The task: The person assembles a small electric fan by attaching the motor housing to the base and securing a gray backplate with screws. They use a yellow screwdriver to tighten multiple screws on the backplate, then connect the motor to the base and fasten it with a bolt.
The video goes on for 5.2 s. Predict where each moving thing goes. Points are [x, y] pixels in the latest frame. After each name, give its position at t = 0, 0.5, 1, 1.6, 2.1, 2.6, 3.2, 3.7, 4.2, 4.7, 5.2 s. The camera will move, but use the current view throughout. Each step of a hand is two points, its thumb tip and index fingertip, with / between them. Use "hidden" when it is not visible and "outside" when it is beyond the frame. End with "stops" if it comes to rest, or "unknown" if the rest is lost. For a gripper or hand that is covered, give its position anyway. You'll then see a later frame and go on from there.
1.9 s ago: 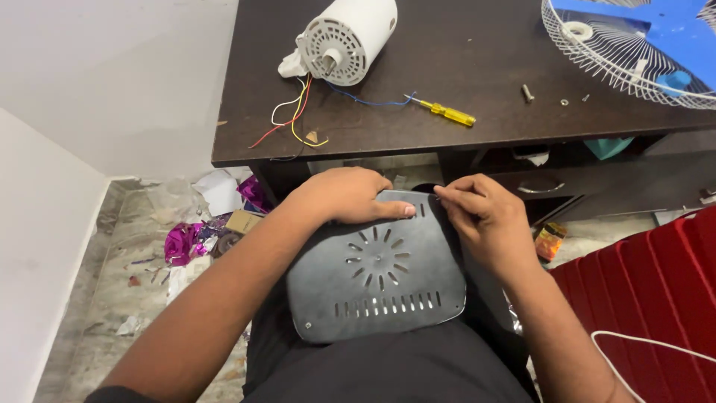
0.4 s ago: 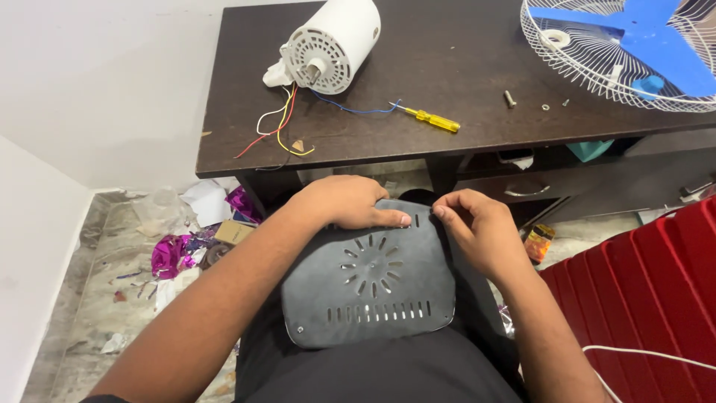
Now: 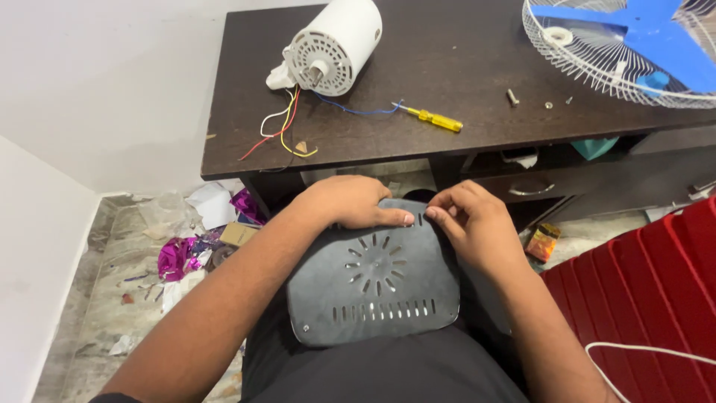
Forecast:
small silver screw: [568, 101] [568, 101] [568, 101] [568, 101] [568, 101] [568, 101] hidden hidden [453, 278] [444, 288] [444, 292]
small silver screw: [427, 210] hidden hidden hidden hidden hidden [418, 198] [425, 199] stops
left hand: [411, 225]/[384, 204] [407, 218]/[379, 207] [409, 219]/[383, 199] [406, 219]/[381, 206] [409, 218]/[381, 207] [410, 217]/[382, 201] [398, 212]/[411, 189] [403, 217]/[416, 188] stops
right hand: [429, 212]/[434, 206] [436, 214]/[436, 200] [435, 209]/[442, 207] [434, 210]/[438, 206] [432, 211]/[437, 204] [427, 201]/[440, 199] [557, 99]/[570, 94] [579, 116]/[580, 113] [461, 292]/[458, 276] [455, 303]/[451, 288] [452, 305]/[452, 290]

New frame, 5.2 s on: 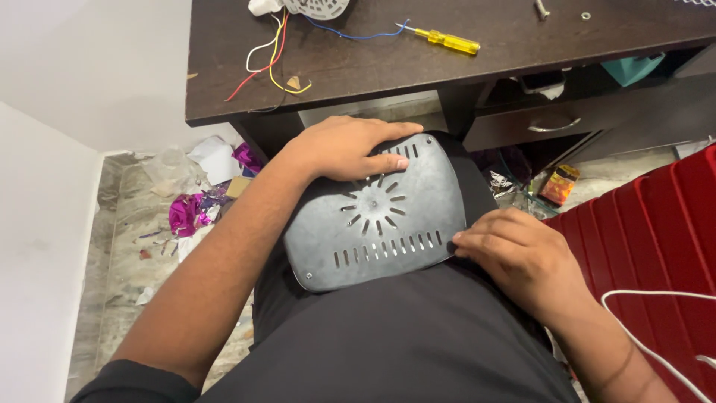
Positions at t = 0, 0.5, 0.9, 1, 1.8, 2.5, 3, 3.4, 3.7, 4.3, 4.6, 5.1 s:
fan base with gray backplate: [374, 208] [369, 200] [364, 202] [366, 196] [359, 172] [368, 188] [380, 189] [391, 193] [386, 205] [388, 193] [396, 197] [424, 193]
yellow screwdriver: [445, 40] [445, 40] [445, 40] [445, 40] [445, 40] [445, 40] [445, 40] [445, 40] [445, 40] [419, 120] [386, 135] [465, 127]
small silver screw: [428, 141] [420, 129] [420, 133] [420, 129] [417, 120] [428, 127] [430, 119] [436, 116] hidden hidden hidden hidden
left hand: [405, 166]/[419, 126] [372, 155]/[355, 114] [305, 200]/[307, 180] [306, 195]/[309, 178] [300, 155]/[309, 160] [302, 184]/[324, 184] [328, 191]/[324, 177] [353, 206]/[293, 148] [331, 208]/[290, 144] [330, 161]/[314, 122] [356, 166]/[353, 115] [398, 177]/[391, 120]
right hand: [461, 254]/[460, 238] [457, 246]/[453, 229] [455, 240]/[451, 225] [456, 237]/[453, 220] [450, 206]/[442, 189] [462, 232]/[463, 221] [468, 211]/[482, 207] [476, 197]/[494, 203] [470, 104]/[475, 106] [425, 132]/[434, 114] [390, 147]/[390, 122] [469, 142]/[510, 94]

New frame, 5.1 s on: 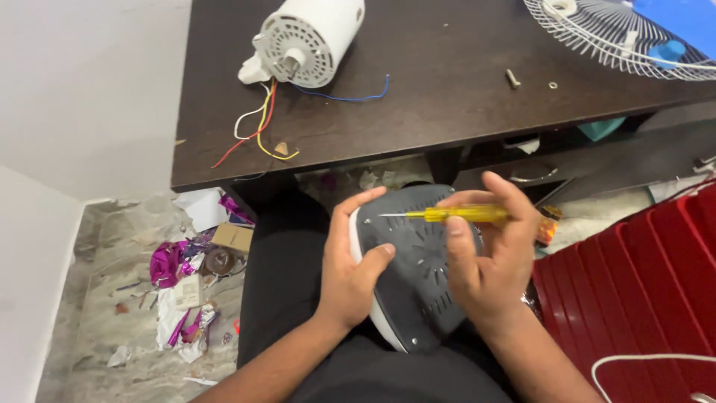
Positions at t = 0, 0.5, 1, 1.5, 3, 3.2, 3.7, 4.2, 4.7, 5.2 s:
fan base with gray backplate: [412, 269] [411, 267] [414, 242] [404, 243] [432, 241] [431, 241] [429, 239] [433, 243] [432, 230] [427, 239]
yellow screwdriver: [450, 214] [430, 222] [406, 248] [389, 272] [497, 285] [483, 279] [480, 283] [485, 289] [480, 287] [479, 302]
left hand: [386, 253]/[379, 197] [386, 258]/[372, 202] [380, 257]/[356, 203] [379, 276]/[374, 228] [440, 298]/[409, 202] [443, 300]/[412, 202] [437, 300]/[397, 204] [434, 308]/[398, 213] [429, 306]/[397, 209] [431, 312]/[392, 210]
right hand: [454, 223]/[490, 182] [436, 232]/[466, 189] [404, 258]/[415, 243] [395, 287]/[404, 268] [492, 299]/[498, 275] [490, 273]/[492, 279] [490, 276]/[492, 279] [484, 303]/[485, 279] [476, 300]/[478, 276] [467, 299]/[470, 290]

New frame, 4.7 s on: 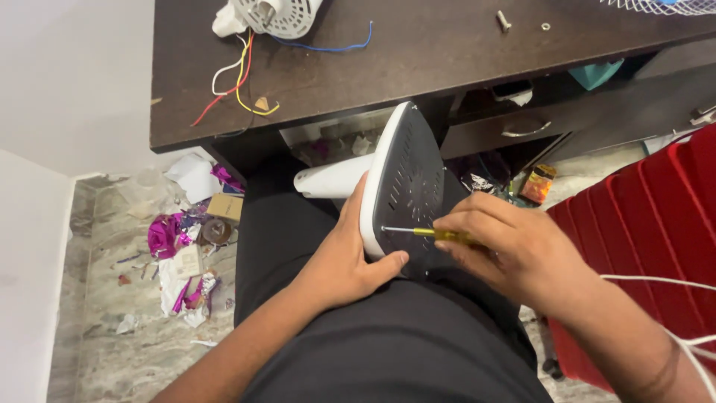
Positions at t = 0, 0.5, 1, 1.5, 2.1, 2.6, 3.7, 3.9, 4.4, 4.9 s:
fan base with gray backplate: [403, 188] [397, 197] [399, 195] [401, 192] [397, 193] [393, 215] [378, 192] [381, 195] [382, 197] [391, 196]
yellow screwdriver: [442, 234] [446, 252] [418, 239] [408, 228] [406, 226] [443, 289] [436, 266] [437, 267] [441, 266] [429, 275]
small silver screw: hidden hidden hidden hidden hidden [459, 236] [447, 184] [449, 190] [448, 192] hidden
left hand: [402, 262]/[367, 170] [404, 267]/[361, 171] [400, 265]/[361, 174] [397, 259]/[357, 176] [380, 232]/[359, 183] [333, 188]/[364, 196] [351, 237]/[368, 215] [356, 238]/[370, 216] [356, 241]/[371, 219] [374, 248]/[377, 217]
right hand: [442, 249]/[443, 226] [436, 251]/[440, 243] [425, 242]/[418, 241] [454, 260]/[414, 220] [417, 226]/[415, 240] [425, 297]/[431, 275] [428, 277]/[431, 263] [429, 274]/[434, 261] [432, 274]/[435, 262] [417, 281]/[429, 262]

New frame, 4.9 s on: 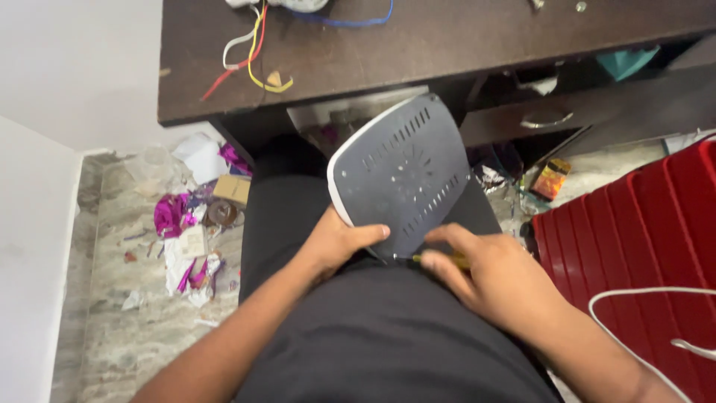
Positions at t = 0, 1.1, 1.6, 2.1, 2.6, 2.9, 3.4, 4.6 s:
fan base with gray backplate: [402, 177] [409, 167] [423, 165] [434, 164] [421, 176] [351, 169] [360, 194] [394, 180]
yellow screwdriver: [440, 260] [463, 256] [451, 258] [450, 260] [440, 261] [517, 172] [462, 221] [458, 281]
small silver screw: hidden hidden hidden hidden hidden [448, 221] [384, 289] [391, 267]
small silver screw: hidden hidden hidden hidden [475, 92] [440, 93] hidden [466, 216]
left hand: [383, 230]/[386, 199] [401, 225]/[400, 200] [413, 229]/[408, 200] [420, 229]/[419, 210] [386, 223]/[393, 193] [266, 151]/[306, 154] [327, 107]/[343, 124] [389, 96]/[348, 120]
right hand: [428, 265]/[441, 246] [457, 266]/[461, 247] [462, 252]/[462, 257] [469, 288]/[461, 256] [448, 260]/[444, 265] [512, 208]/[509, 170] [439, 252]/[428, 200] [458, 292]/[456, 266]

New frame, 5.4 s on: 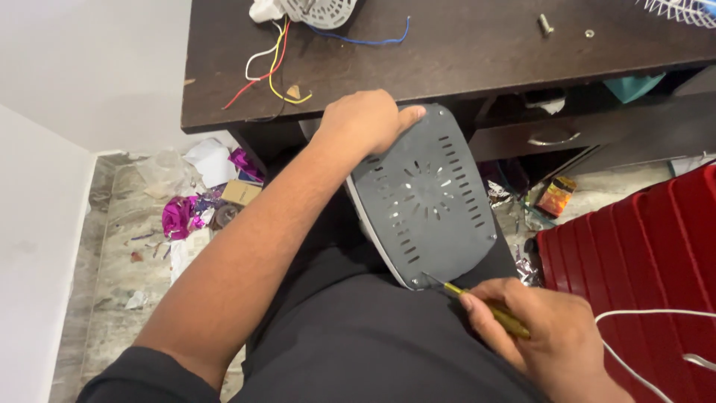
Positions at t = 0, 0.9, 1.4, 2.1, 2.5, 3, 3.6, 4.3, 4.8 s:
yellow screwdriver: [479, 305] [479, 305] [462, 288] [464, 301] [468, 300] [471, 296] [465, 298] [450, 291] [445, 292]
right hand: [465, 305]/[478, 296] [465, 311]/[479, 301] [480, 299]/[494, 280] [480, 327]/[488, 298] [473, 326]/[485, 296] [471, 320]/[482, 288] [461, 320]/[474, 298] [459, 307]/[487, 305] [460, 317]/[461, 295]

